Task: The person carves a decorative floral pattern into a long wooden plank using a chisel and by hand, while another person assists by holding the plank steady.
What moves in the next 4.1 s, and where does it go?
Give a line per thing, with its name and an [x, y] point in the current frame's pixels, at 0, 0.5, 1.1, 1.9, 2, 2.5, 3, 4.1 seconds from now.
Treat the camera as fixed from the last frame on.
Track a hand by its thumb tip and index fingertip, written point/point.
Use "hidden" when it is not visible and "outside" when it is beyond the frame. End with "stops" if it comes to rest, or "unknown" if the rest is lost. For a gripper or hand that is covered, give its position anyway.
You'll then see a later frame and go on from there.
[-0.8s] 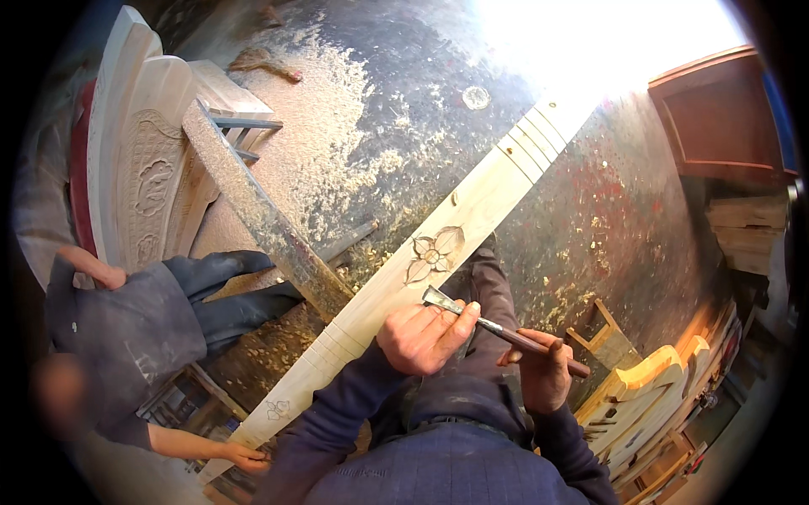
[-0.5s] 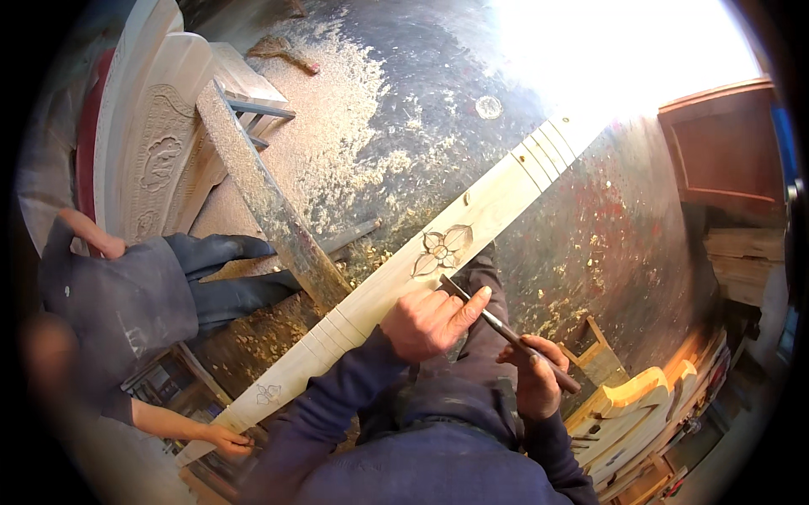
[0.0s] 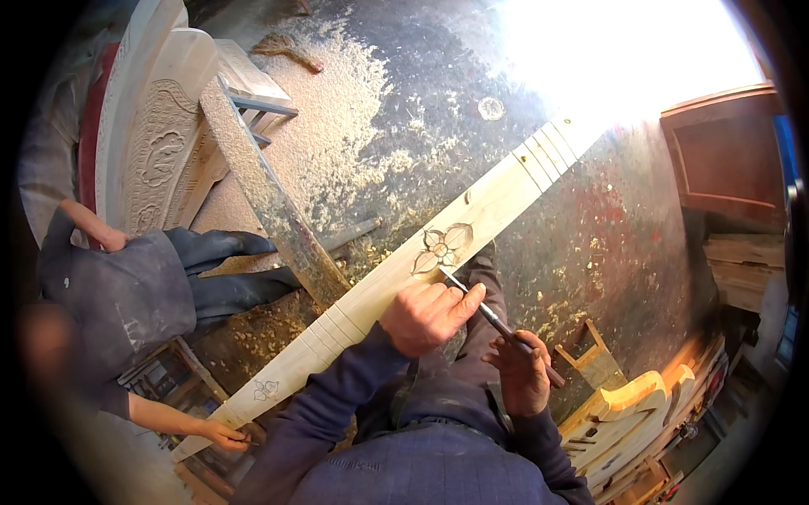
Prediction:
long chisel with dark wooden handle: [502, 328] [514, 306] [524, 342] [510, 312] [511, 311] [512, 300] [518, 323] [496, 343]
left hand: [456, 308]/[486, 284] [462, 294]/[485, 271] [458, 357]/[480, 336] [442, 305]/[461, 285] [443, 304]/[461, 283] [443, 305]/[463, 284] [433, 325]/[462, 302] [426, 326]/[441, 309]
right hand: [539, 353]/[517, 330] [548, 324]/[527, 310] [566, 334]/[545, 336] [556, 311]/[524, 314] [557, 309]/[525, 312] [546, 300]/[522, 296] [562, 312]/[537, 318] [560, 360]/[500, 332]

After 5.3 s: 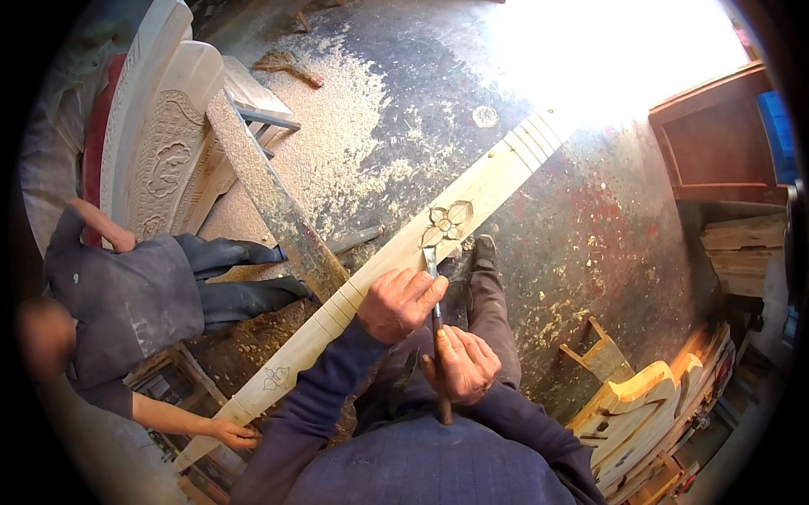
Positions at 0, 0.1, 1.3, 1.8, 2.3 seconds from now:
right hand: [427, 351]/[441, 330] [425, 351]/[439, 330] [422, 365]/[443, 341] [425, 358]/[441, 337] [416, 352]/[420, 339]

